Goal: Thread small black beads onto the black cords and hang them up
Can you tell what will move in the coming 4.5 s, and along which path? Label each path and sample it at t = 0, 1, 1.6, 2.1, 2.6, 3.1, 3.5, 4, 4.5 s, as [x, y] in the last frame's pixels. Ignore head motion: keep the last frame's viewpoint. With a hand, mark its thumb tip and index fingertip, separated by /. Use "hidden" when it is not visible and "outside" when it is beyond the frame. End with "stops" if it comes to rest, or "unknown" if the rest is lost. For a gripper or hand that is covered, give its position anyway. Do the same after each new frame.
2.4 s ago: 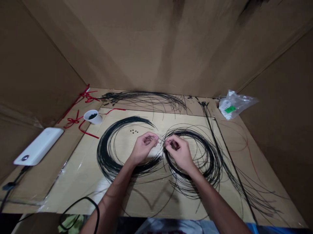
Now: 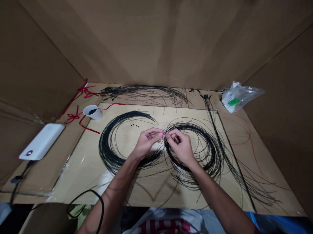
left hand: [164, 135]/[163, 133] [165, 136]/[164, 133] [165, 137]/[165, 134] [166, 137]/[164, 134] [167, 137]/[164, 137] [164, 133]/[161, 134] [164, 135]/[162, 136] [133, 128]/[135, 124] [138, 124]/[138, 125]

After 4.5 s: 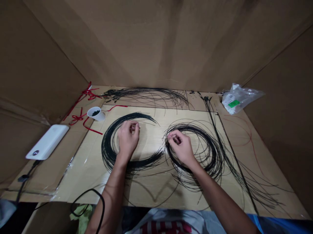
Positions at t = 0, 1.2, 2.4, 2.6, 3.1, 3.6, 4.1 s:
small black bead: [136, 125] [165, 134] [165, 135] [165, 135] [166, 136] hidden hidden
left hand: [139, 125]/[140, 126] [165, 135]/[165, 133] [166, 137]/[165, 135] [166, 137]/[165, 134] [167, 138]/[165, 134] [166, 136]/[164, 136] [167, 137]/[164, 137]

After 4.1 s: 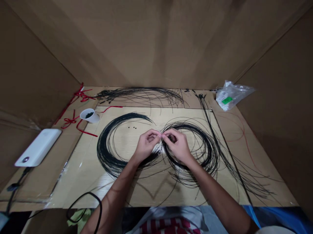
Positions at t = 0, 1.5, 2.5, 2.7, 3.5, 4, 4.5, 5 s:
small black bead: [129, 127] [128, 128] [159, 134] stops
left hand: [163, 136]/[160, 136] [132, 127]/[133, 128] [160, 134]/[160, 133] [161, 136]/[160, 133] [161, 137]/[160, 134] stops

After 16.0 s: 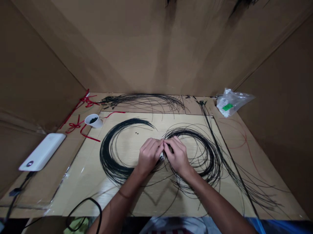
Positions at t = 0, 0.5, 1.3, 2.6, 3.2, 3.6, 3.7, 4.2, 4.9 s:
black cord: [163, 141] [163, 140] [164, 141] [164, 139] [162, 139] [165, 130] [167, 122] [153, 57] [141, 110]
left hand: [162, 144]/[165, 144] [162, 143]/[165, 144] [162, 145]/[165, 145] [163, 142]/[162, 140] [160, 140]/[158, 138] [154, 125]/[151, 123] [152, 115]/[149, 112] unknown
right hand: [165, 143]/[161, 145] [166, 143]/[161, 144] [166, 144]/[161, 145] [166, 142]/[164, 144] [166, 142]/[165, 145] [177, 136]/[177, 142] [183, 132]/[182, 138] [230, 122]/[212, 126] [203, 122]/[199, 127]

